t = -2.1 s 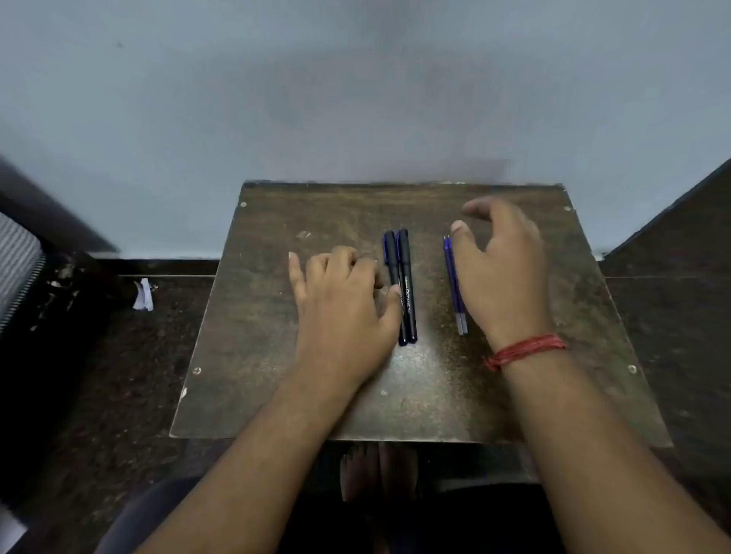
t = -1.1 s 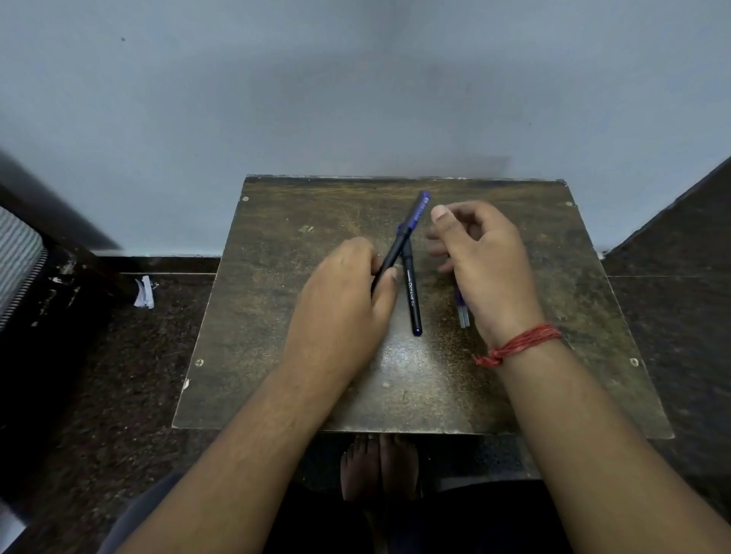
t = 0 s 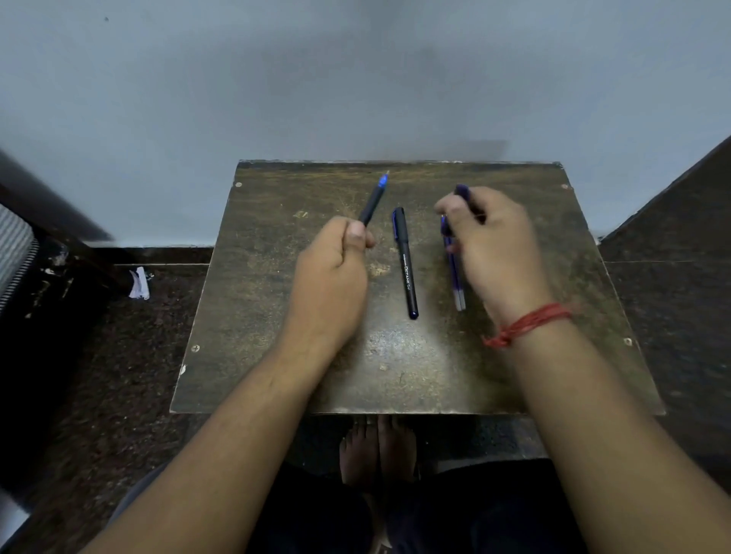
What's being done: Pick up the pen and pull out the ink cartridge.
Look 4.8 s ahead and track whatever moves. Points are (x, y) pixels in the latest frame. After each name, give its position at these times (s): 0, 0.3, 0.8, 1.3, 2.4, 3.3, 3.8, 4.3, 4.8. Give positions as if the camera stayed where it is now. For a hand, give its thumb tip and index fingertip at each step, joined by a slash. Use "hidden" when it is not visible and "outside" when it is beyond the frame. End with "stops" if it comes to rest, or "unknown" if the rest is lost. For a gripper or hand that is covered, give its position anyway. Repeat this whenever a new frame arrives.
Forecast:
black pen barrel: (364, 218) (335, 207) (336, 209) (390, 233) (383, 228) (387, 232) stops
black pen cap with blue clip: (463, 194) (387, 239) (387, 255) (387, 273) stops
black pen grip with blue tip: (376, 195) (342, 183) (343, 185) (409, 212) (399, 207) (407, 209) stops
left hand: (354, 221)/(376, 245) (324, 209)/(350, 229) (326, 211)/(350, 231) (382, 237)/(388, 258) (370, 226)/(389, 256) (373, 230)/(391, 257) stops
right hand: (448, 202)/(433, 212) (372, 241)/(390, 229) (370, 232)/(388, 238) (403, 202)/(409, 213) (407, 196)/(407, 206) (404, 213)/(402, 210) (401, 206)/(406, 213) (405, 204)/(414, 211) (410, 222)/(406, 201)

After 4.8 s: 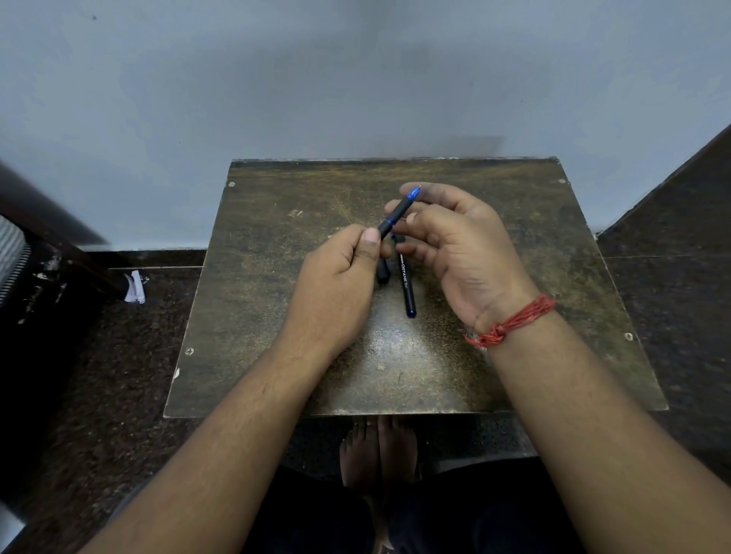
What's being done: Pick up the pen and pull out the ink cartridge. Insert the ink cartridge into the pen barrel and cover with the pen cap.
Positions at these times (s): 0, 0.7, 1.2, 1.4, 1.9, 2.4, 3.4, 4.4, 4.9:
black pen barrel: (383, 230) (385, 229) (386, 229) (387, 231) (389, 235) (377, 226) (333, 206) (373, 229) (370, 228)
black pen grip with blue tip: (403, 206) (406, 206) (409, 205) (410, 206) (434, 193) (469, 189) (368, 295) stops
blue ink cartridge: hidden hidden hidden hidden (404, 220) (399, 201) (343, 178) (478, 208) (498, 247)
left hand: (368, 228)/(388, 256) (369, 229)/(388, 256) (369, 229)/(388, 258) (372, 231)/(388, 257) (374, 231)/(391, 259) (362, 224)/(384, 252) (318, 204)/(347, 231) (362, 226)/(373, 253) (358, 224)/(374, 251)
right hand: (406, 218)/(402, 197) (402, 205)/(409, 198) (411, 219)/(402, 194) (400, 200)/(409, 206) (435, 196)/(430, 180) (468, 181)/(471, 178) (421, 204)/(426, 212) (498, 179)/(489, 180) (491, 215)/(498, 215)

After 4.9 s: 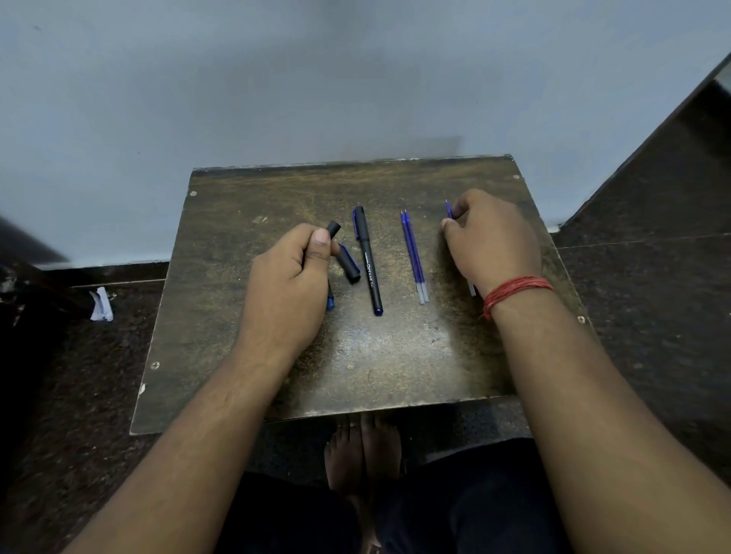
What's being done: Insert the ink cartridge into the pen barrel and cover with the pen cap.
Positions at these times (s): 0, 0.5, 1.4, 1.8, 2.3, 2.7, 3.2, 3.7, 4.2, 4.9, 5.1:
blue ink cartridge: (457, 242) (462, 244) hidden hidden (453, 211) (453, 211) (453, 211) (453, 211) (453, 211) (453, 211) hidden
blue ink cartridge: (412, 257) (412, 257) (412, 257) (412, 257) (412, 257) (404, 259) (383, 258) (409, 274) (409, 274) (404, 272) (397, 259)
blue ink cartridge: (417, 257) (417, 257) (417, 257) (419, 259) (419, 257) (413, 242) (417, 250) (421, 258) (427, 257) stops
right hand: (450, 213)/(457, 212) (457, 214)/(465, 212) (417, 229)/(422, 234) (423, 229)/(427, 232) (424, 238)/(432, 248) (413, 226)/(423, 235) (377, 231)/(380, 232) (418, 224)/(423, 227) (432, 231)/(436, 230) (398, 243)/(415, 256) (391, 234)/(409, 249)

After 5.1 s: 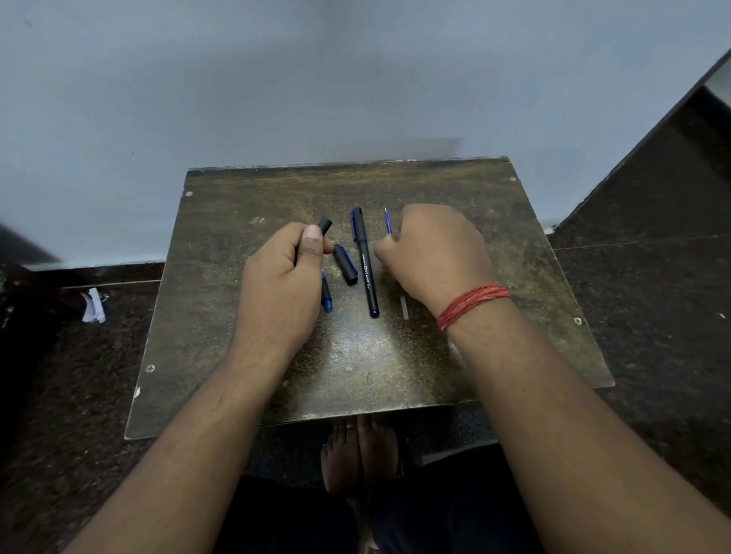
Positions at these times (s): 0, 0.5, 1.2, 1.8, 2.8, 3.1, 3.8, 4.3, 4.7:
black pen barrel: (323, 226) (336, 233) (350, 238) (334, 229) (340, 232) (349, 237) stops
black pen grip with blue tip: (326, 294) (326, 294) (326, 294) (326, 294) (406, 192) (412, 186) (401, 187) (392, 194) (387, 195)
blue ink cartridge: (395, 260) (401, 211) (373, 210) (351, 210) (359, 209) (370, 215) (368, 216) (367, 220) (366, 221)
left hand: (311, 225)/(332, 251) (323, 230)/(341, 257) (338, 238)/(352, 262) (322, 229)/(337, 255) (325, 232)/(341, 258) (336, 239)/(348, 262) stops
right hand: (389, 235)/(408, 250) (413, 192)/(426, 184) (366, 217)/(369, 206) (377, 193)/(372, 205) (410, 187)/(416, 184) (417, 182)/(420, 176) (412, 184)/(410, 176) (403, 191)/(400, 180) (400, 192)/(396, 183)

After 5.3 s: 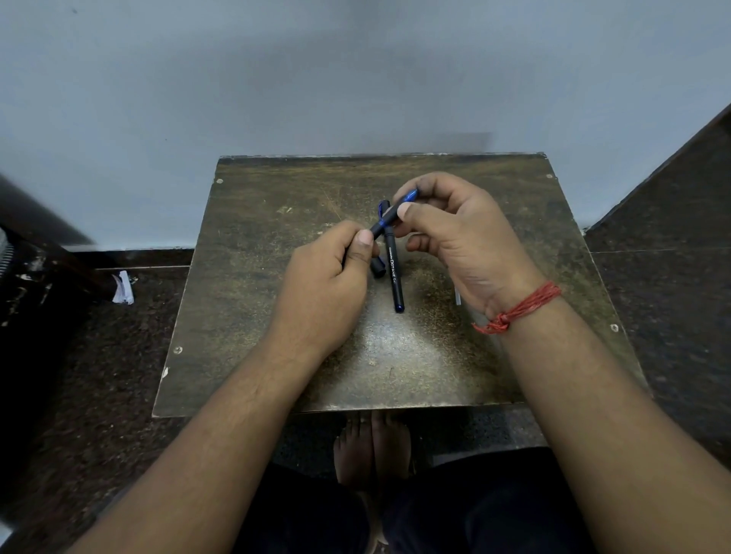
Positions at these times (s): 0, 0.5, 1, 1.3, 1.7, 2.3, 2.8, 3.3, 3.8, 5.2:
black pen barrel: (376, 230) (384, 234) (378, 227) (381, 229) (379, 229) (378, 229) (378, 228) (378, 226) (378, 225) (324, 202)
black pen cap with blue clip: (377, 266) (377, 266) (377, 266) (377, 266) (377, 266) (377, 266) (377, 266) (377, 266) (377, 266) (351, 253)
black pen grip with blue tip: (397, 208) (407, 214) (400, 208) (405, 207) (400, 208) (400, 208) (399, 208) (398, 206) (395, 207) (337, 180)
left hand: (364, 231)/(375, 255) (374, 237)/(382, 254) (368, 231)/(379, 250) (371, 231)/(379, 252) (369, 232)/(378, 251) (369, 232)/(378, 252) (369, 232)/(378, 251) (367, 230)/(378, 250) (366, 229)/(377, 248) (313, 205)/(331, 226)
right hand: (401, 212)/(398, 202) (399, 204)/(409, 218) (400, 209)/(392, 201) (392, 193)/(402, 215) (397, 203)/(399, 203) (395, 205)/(398, 202) (402, 204)/(397, 195) (401, 205)/(397, 194) (406, 196)/(398, 190) (357, 254)/(358, 239)

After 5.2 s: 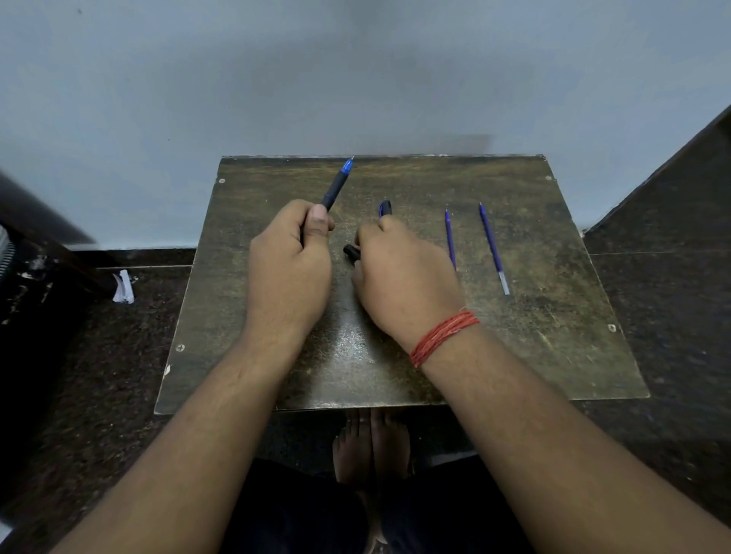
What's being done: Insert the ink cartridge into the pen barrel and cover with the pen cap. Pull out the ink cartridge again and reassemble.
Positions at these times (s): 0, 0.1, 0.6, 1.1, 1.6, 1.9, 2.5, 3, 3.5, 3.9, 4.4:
black pen barrel: (327, 202) (328, 203) (374, 225) (375, 226) (364, 219) (376, 228) (477, 224) (479, 279) (472, 241) (472, 241) hidden
black pen cap with blue clip: (353, 252) (356, 237) (444, 180) (400, 197) (388, 189) (401, 192) (469, 204) (467, 210) (465, 217) (465, 217) hidden
black pen grip with blue tip: (339, 180) (340, 181) (392, 206) hidden hidden hidden hidden hidden hidden hidden hidden
black capped pen with white lettering: (386, 210) (386, 210) (386, 210) (386, 210) (386, 210) (386, 210) (386, 210) (386, 210) (389, 250) (368, 235) (356, 221)
left hand: (316, 205)/(333, 226) (318, 207)/(335, 227) (361, 228)/(370, 252) (363, 231)/(370, 252) (355, 224)/(360, 247) (371, 239)/(381, 240) (370, 238)/(370, 237) (362, 233)/(366, 235) (344, 226)/(350, 229) (342, 218)/(354, 228) (354, 222)/(363, 229)
right hand: (358, 254)/(359, 239) (357, 240)/(358, 232) (446, 185)/(451, 185) (403, 203)/(405, 185) (372, 207)/(388, 178) (366, 215)/(383, 214) (468, 211)/(488, 204) (463, 208)/(477, 211) (379, 246)/(395, 232) (367, 232)/(386, 223) (400, 191)/(400, 209)

